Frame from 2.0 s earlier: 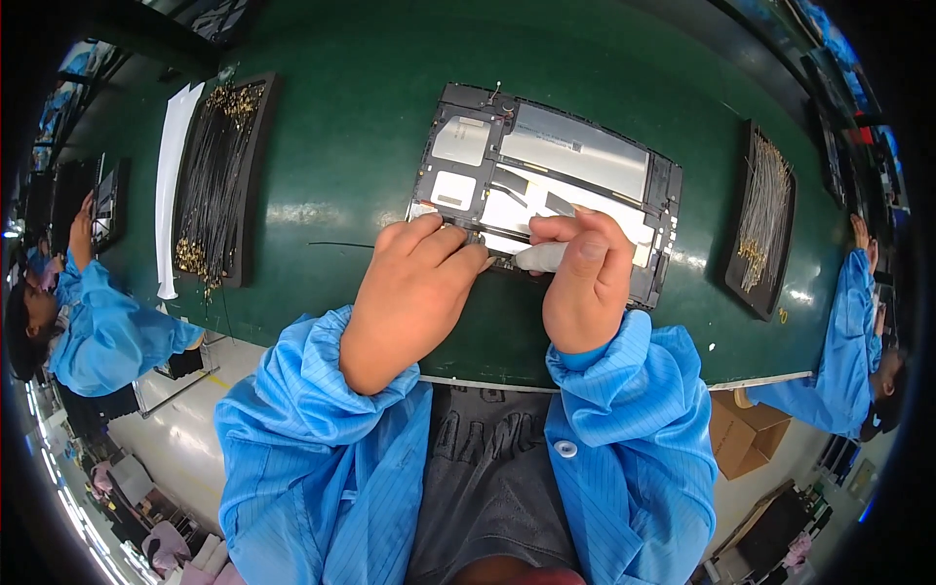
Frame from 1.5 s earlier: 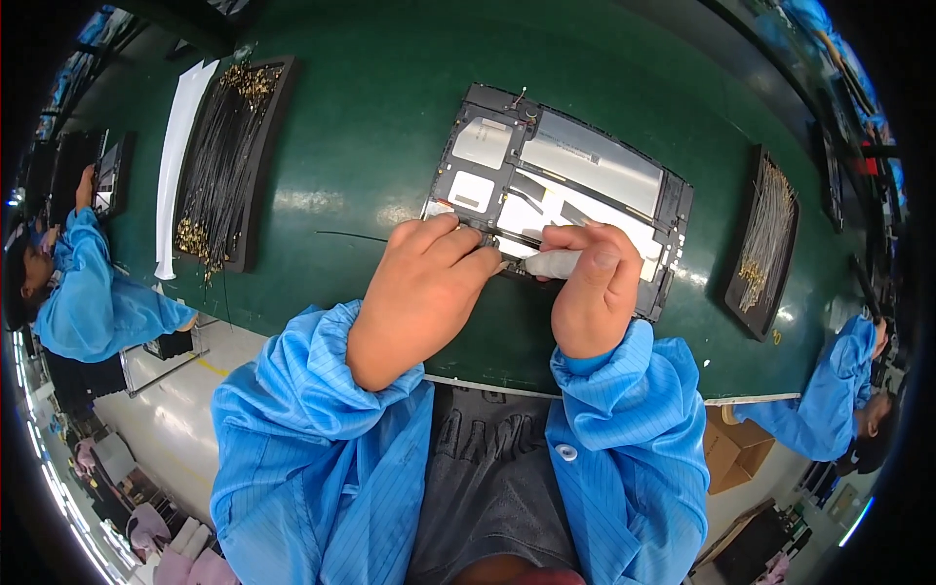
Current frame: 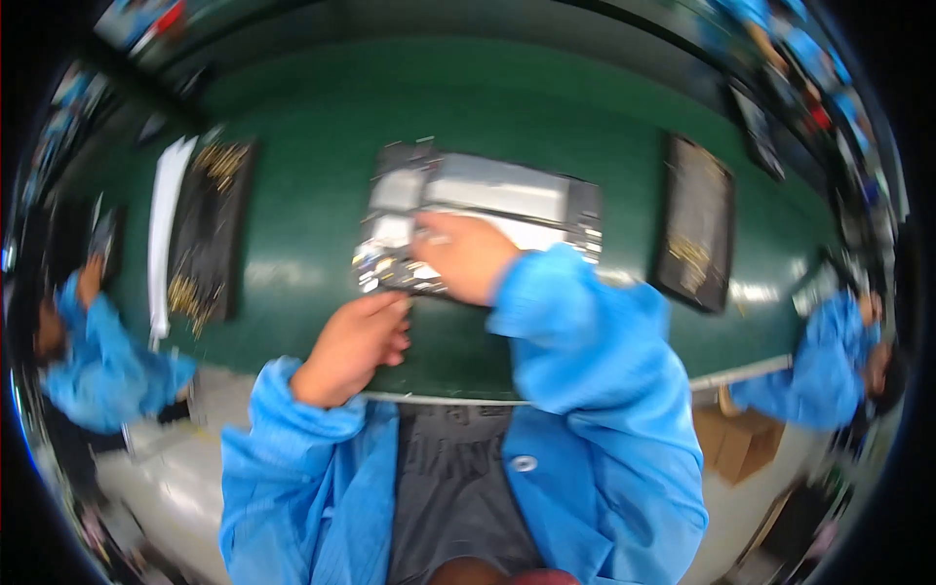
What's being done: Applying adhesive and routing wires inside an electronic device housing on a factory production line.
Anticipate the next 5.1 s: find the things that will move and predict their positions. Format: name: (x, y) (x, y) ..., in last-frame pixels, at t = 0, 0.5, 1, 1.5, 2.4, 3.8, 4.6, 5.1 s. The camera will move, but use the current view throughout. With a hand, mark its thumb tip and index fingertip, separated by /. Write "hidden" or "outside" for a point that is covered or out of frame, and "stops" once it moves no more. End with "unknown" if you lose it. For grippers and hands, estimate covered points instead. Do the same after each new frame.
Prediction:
black tablet housing with silver panels: (480, 219) (480, 219) (480, 219) (480, 219) (480, 219) (480, 219) (409, 69) (364, 16)
white pen-shaped tool: hidden hidden hidden hidden (559, 304) (590, 313) (512, 153) (502, 281)
left hand: (403, 303)/(414, 306) (372, 288)/(391, 302) (376, 288)/(395, 305) (461, 368)/(461, 329) (493, 314)/(499, 299) (340, 226)/(334, 217) (333, 224)/(326, 216) (340, 223)/(337, 224)
right hand: (413, 243)/(421, 220) (566, 196)/(558, 198) (696, 258)/(696, 258) (573, 319)/(562, 316) (594, 293)/(593, 271) (615, 260)/(603, 249) (497, 70)/(488, 97) (490, 238)/(487, 233)

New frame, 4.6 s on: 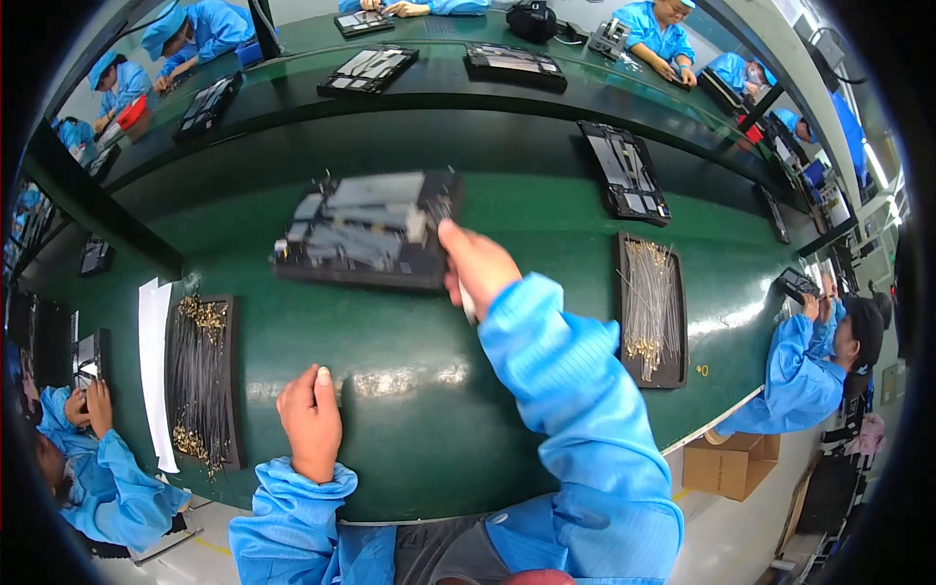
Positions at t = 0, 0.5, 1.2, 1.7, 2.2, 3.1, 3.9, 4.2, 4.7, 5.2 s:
black tablet housing with silver panels: (369, 230) (351, 168) stops
black tablet housing with silver panels: (624, 171) (624, 171) (624, 171) (624, 171) (624, 171) (624, 171) (624, 171) (611, 170) (568, 298) (572, 406)
white pen-shaped tool: (468, 300) (475, 409) (488, 412) (508, 413) hidden hidden (610, 248) (597, 235) (555, 430) (542, 465)
left hand: (320, 379)/(311, 368) (326, 375)/(322, 374) (341, 377)/(331, 371) (359, 382)/(346, 375) (374, 383)/(362, 377) (420, 388)/(404, 381) (465, 383)/(449, 381) (468, 392)/(449, 387) (510, 372)/(536, 371) (490, 391)/(499, 389)
right hand: (447, 226)/(441, 244) (459, 378)/(455, 366) (490, 366)/(470, 362) (510, 368)/(488, 363) unknown

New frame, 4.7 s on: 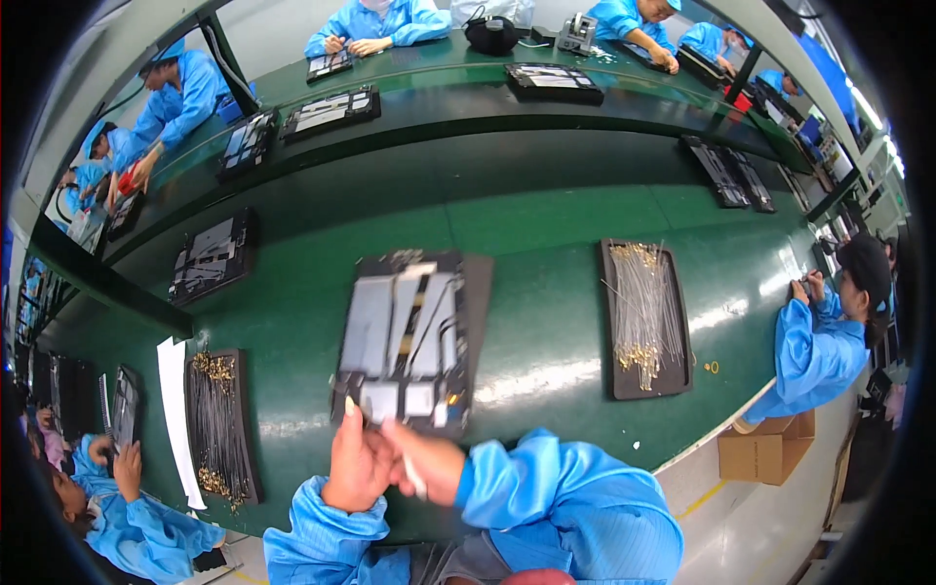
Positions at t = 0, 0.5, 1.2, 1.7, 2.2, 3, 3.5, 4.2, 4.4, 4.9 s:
black tablet housing with silver panels: (405, 342) (433, 450) (429, 409) stops
white pen-shaped tool: (414, 474) (417, 504) (422, 538) (387, 516) (412, 512) (463, 501) (424, 458) (411, 464) (408, 465) (426, 467)
thin black wire: hidden hidden hidden hidden (381, 512) (315, 498) (310, 484) stops
left hand: (354, 416)/(392, 414) (337, 433)/(362, 430) (216, 411)/(211, 410) (213, 411)/(212, 404) (369, 512)/(365, 505) (388, 479)/(386, 469) stops
right hand: (390, 423)/(369, 440) (387, 560)/(387, 546) (361, 530)/(367, 524) (336, 494)/(345, 498) (409, 516)/(406, 507) (443, 458)/(433, 458) (443, 439)/(439, 408) (426, 457)/(426, 423) (421, 461)/(423, 428) (375, 470)/(377, 460)

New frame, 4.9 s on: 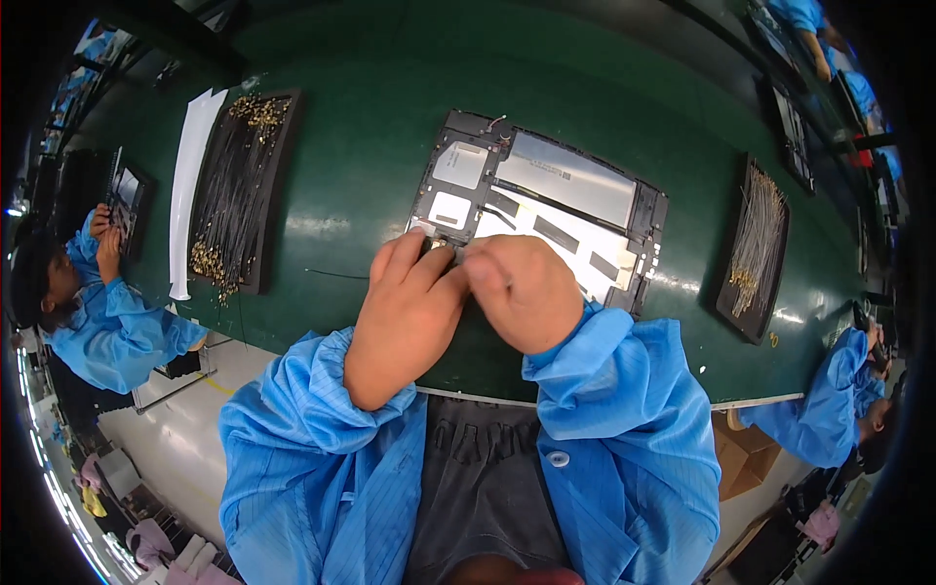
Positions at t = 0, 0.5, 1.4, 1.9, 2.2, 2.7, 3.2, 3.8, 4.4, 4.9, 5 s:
white pen-shaped tool: (537, 287) (551, 298) hidden hidden hidden (732, 345) (593, 381) (624, 317) (613, 317) (615, 304) (615, 302)
thin black wire: (355, 278) hidden hidden hidden hidden hidden (505, 192) (505, 192) (505, 192) (505, 192) hidden
thin gray wire: hidden hidden hidden hidden hidden hidden (526, 327) (494, 219) (501, 210) (503, 203) hidden
left hand: (457, 299)/(456, 277) (409, 279)/(411, 265) (398, 255)/(426, 273) (403, 255)/(427, 272) (404, 258)/(428, 274) (441, 309)/(446, 296) (535, 384)/(557, 366) (540, 310)/(551, 296) (537, 311)/(553, 297) (527, 303)/(544, 285) (509, 263)/(521, 243)
right hand: (467, 270)/(472, 258) (587, 268)/(577, 240) (577, 200)/(565, 200) (730, 276)/(729, 280) (733, 281)/(730, 284) (723, 324)/(718, 321) (562, 389)/(551, 393) (654, 314)/(665, 286) (631, 320)/(643, 293) (582, 292)/(587, 276) (643, 266)/(634, 251)

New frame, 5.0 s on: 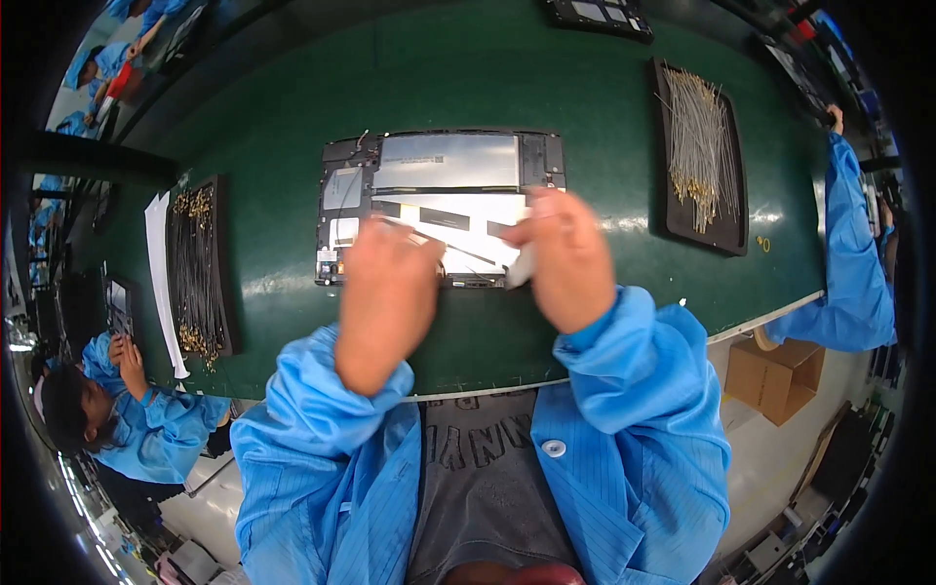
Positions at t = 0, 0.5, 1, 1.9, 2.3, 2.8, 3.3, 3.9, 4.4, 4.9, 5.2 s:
black tablet housing with silver panels: (442, 208) (412, 199) (181, 114) stops
black tablet housing with silver panels: (600, 16) (600, 16) (600, 16) (528, 35) (456, 184) (461, 219) stops
white pen-shaped tool: (521, 266) (565, 284) (471, 85) (511, 131) (447, 395) (456, 396) (422, 352) (512, 374) (488, 405) (464, 300) (439, 300)
thin black wire: hidden hidden hidden hidden hidden hidden hidden (260, 358) (287, 374) (289, 339) (285, 329)
left hand: (415, 265)/(418, 243) (302, 236)/(289, 226) (305, 222)/(312, 228) (331, 208)/(340, 209) (342, 225)/(375, 204) (221, 246)/(217, 252) (195, 258)/(202, 260) (344, 373)/(339, 354) (406, 384)/(406, 364) (404, 329)/(404, 305) (400, 324)/(399, 301)
right hand: (531, 219)/(527, 208) (527, 222)/(525, 247) (453, 18)/(467, 29) (504, 57)/(493, 84) (423, 413)/(416, 385) (391, 378)/(402, 374) (365, 323)/(380, 330) (462, 338)/(461, 326) (432, 370)/(436, 378) (493, 265)/(484, 230) (463, 287)/(465, 236)

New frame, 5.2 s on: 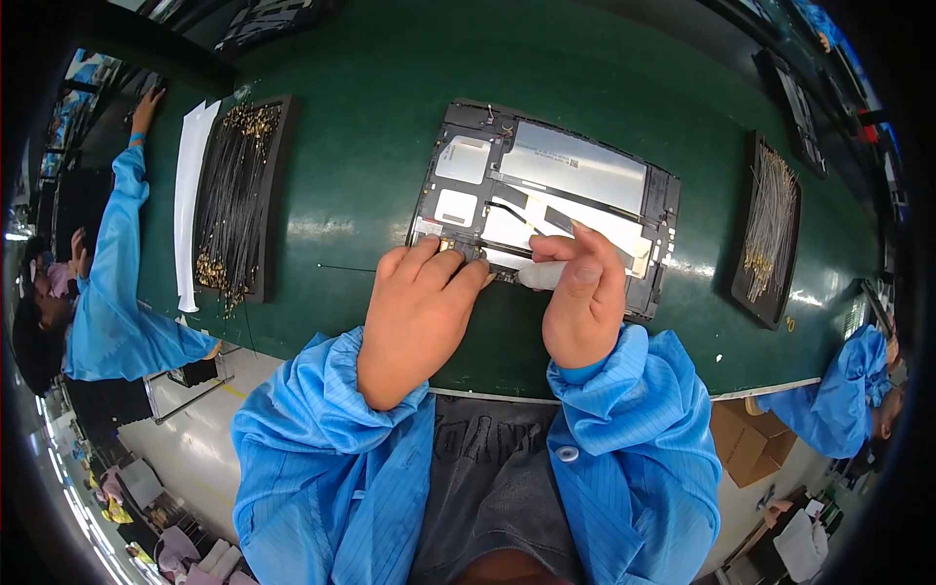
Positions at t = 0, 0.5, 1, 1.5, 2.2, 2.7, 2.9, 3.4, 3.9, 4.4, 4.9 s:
white pen-shaped tool: (541, 275) (537, 275) (532, 256) (528, 240) (514, 235) hidden hidden hidden hidden hidden (635, 335)
thin black wire: (363, 269) (371, 270) (375, 233) (379, 208) hidden hidden hidden (533, 170) stops
thin gray wire: hidden hidden hidden hidden hidden hidden hidden hidden hidden (645, 248) (464, 287)
left hand: (474, 288)/(483, 265) (478, 290)/(488, 268) (491, 295)/(483, 281) (419, 229)/(420, 209) (456, 335)/(457, 309) (472, 297)/(473, 275) (443, 287)/(446, 270) (421, 259)/(446, 268) (423, 270)/(445, 276) (515, 313)/(525, 269) (551, 303)/(571, 288)
right hand: (571, 270)/(575, 225) (559, 267)/(554, 242) (529, 244)/(527, 235) (552, 207)/(544, 190) (538, 209)/(530, 186) (514, 209)/(509, 186) (447, 225)/(445, 206) (760, 235)/(759, 236) (731, 169)/(728, 170) (676, 250)/(668, 239) (662, 278)/(642, 264)

